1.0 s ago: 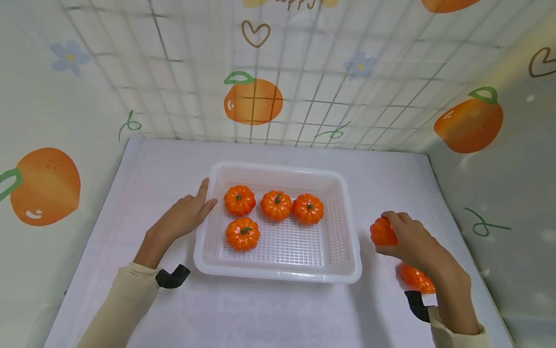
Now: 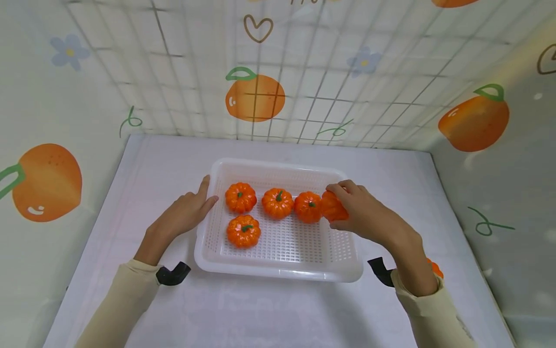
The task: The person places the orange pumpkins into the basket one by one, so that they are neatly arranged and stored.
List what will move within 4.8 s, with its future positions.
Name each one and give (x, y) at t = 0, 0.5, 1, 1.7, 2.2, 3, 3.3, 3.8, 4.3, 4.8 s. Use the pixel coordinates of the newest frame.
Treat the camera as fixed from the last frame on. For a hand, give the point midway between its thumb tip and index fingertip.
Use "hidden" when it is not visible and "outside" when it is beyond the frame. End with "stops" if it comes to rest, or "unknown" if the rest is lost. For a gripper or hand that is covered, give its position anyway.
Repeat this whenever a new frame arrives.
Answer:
small orange pumpkin: (335, 206) (309, 207) (287, 218) (273, 232) stops
right hand: (343, 207) (317, 211) (299, 222) (287, 236) (287, 239) (287, 233) (302, 217) (374, 203) (424, 238) (430, 260)

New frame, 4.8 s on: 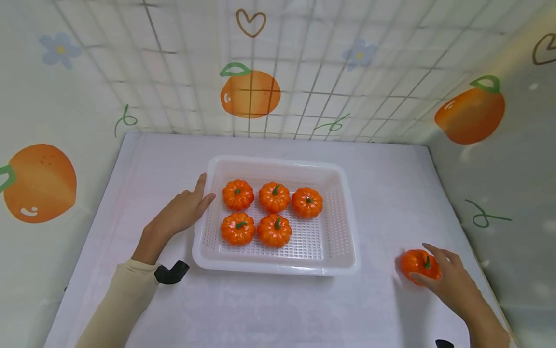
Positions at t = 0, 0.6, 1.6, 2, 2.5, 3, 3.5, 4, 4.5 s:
small orange pumpkin: (420, 267) (417, 266) (409, 231) (400, 219) (377, 204) (345, 198) (322, 208) (305, 221) (302, 227)
right hand: (427, 254) (425, 258) (416, 228) (408, 217) (387, 206) (356, 201) (334, 211) (318, 224) (315, 231)

